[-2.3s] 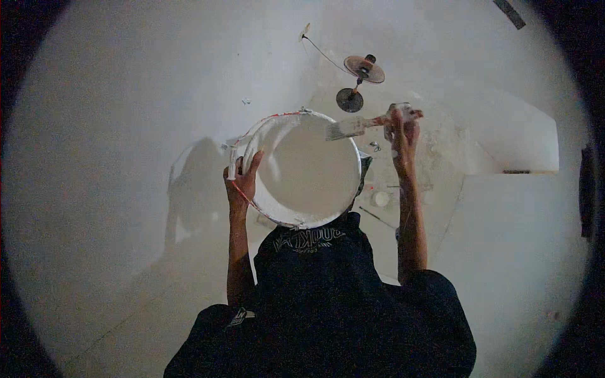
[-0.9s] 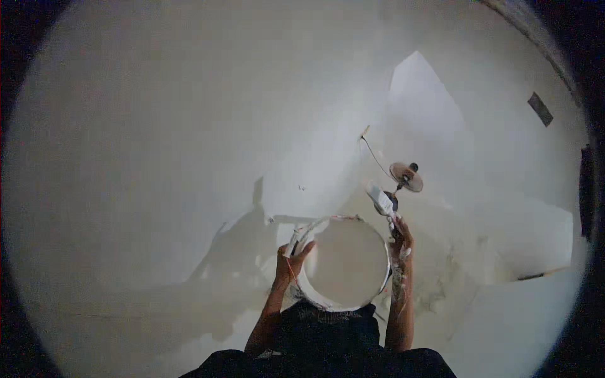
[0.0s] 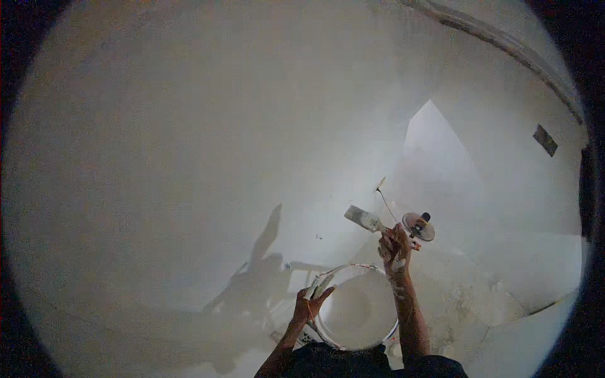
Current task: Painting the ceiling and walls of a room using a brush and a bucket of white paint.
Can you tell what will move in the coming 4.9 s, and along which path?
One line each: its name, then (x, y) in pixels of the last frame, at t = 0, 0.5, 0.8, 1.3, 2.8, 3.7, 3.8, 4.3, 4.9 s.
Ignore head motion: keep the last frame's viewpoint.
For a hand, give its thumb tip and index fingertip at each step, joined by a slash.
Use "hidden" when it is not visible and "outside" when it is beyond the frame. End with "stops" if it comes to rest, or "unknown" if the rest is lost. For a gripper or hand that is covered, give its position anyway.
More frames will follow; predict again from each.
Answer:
paintbrush: (378, 226) (376, 198) (377, 184) (368, 153) (344, 79) (342, 31) (367, 19) (338, 45) (340, 68)
left hand: (321, 306)/(324, 285) (327, 290)/(326, 285) (328, 288)/(326, 286) (313, 289)/(322, 285) (323, 290)/(322, 292) (327, 288)/(326, 285) (326, 288)/(325, 285) (323, 291)/(324, 288) (326, 287)/(324, 285)
right hand: (402, 227)/(394, 234) (396, 197)/(388, 205) (397, 184)/(389, 191) (384, 152)/(376, 158) (351, 63)/(352, 77) (354, 24)/(357, 36) (363, 6)/(363, 18) (351, 30)/(352, 42) (346, 53)/(347, 63)

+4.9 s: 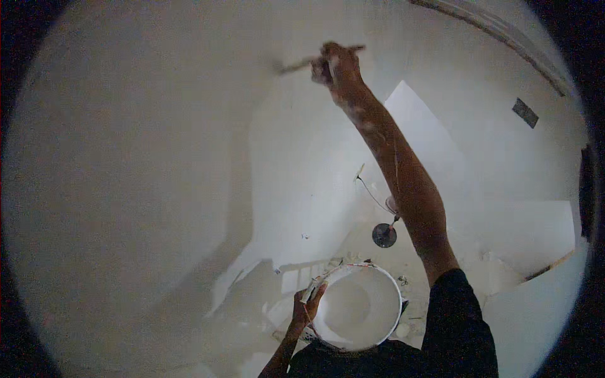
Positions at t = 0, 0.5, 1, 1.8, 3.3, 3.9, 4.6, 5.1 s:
paintbrush: (319, 60) (305, 67) (324, 9) (339, 70) (334, 51) (321, 34) (309, 23) (291, 10)
right hand: (325, 42)/(326, 54) (313, 51)/(317, 60) outside/(326, 11) (353, 56)/(347, 67) (326, 39)/(329, 52) (336, 24)/(331, 36) (322, 18)/(322, 32) outside

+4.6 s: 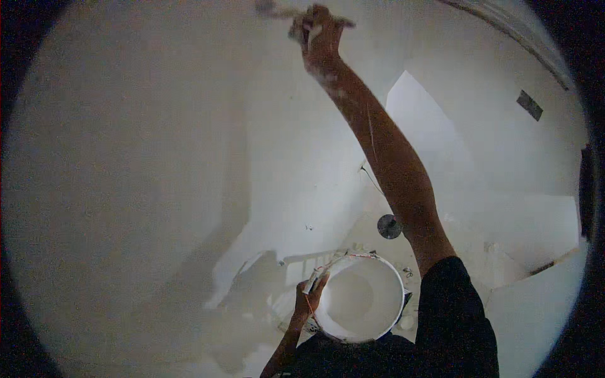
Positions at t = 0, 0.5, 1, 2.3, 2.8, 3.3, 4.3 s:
paintbrush: (302, 15) (282, 3) (318, 60) (323, 14) (323, 21) (396, 220) (396, 300)
left hand: (320, 284)/(321, 273) (319, 280)/(322, 279) (326, 286)/(324, 280) (327, 280)/(327, 281) (322, 284)/(322, 277) (324, 279)/(325, 278) (320, 274)/(315, 285)
right hand: (314, 10)/(314, 23) outside (323, 44)/(326, 55) (336, 1)/(334, 17) (332, 14)/(326, 26) (416, 220)/(404, 222) (405, 294)/(406, 291)

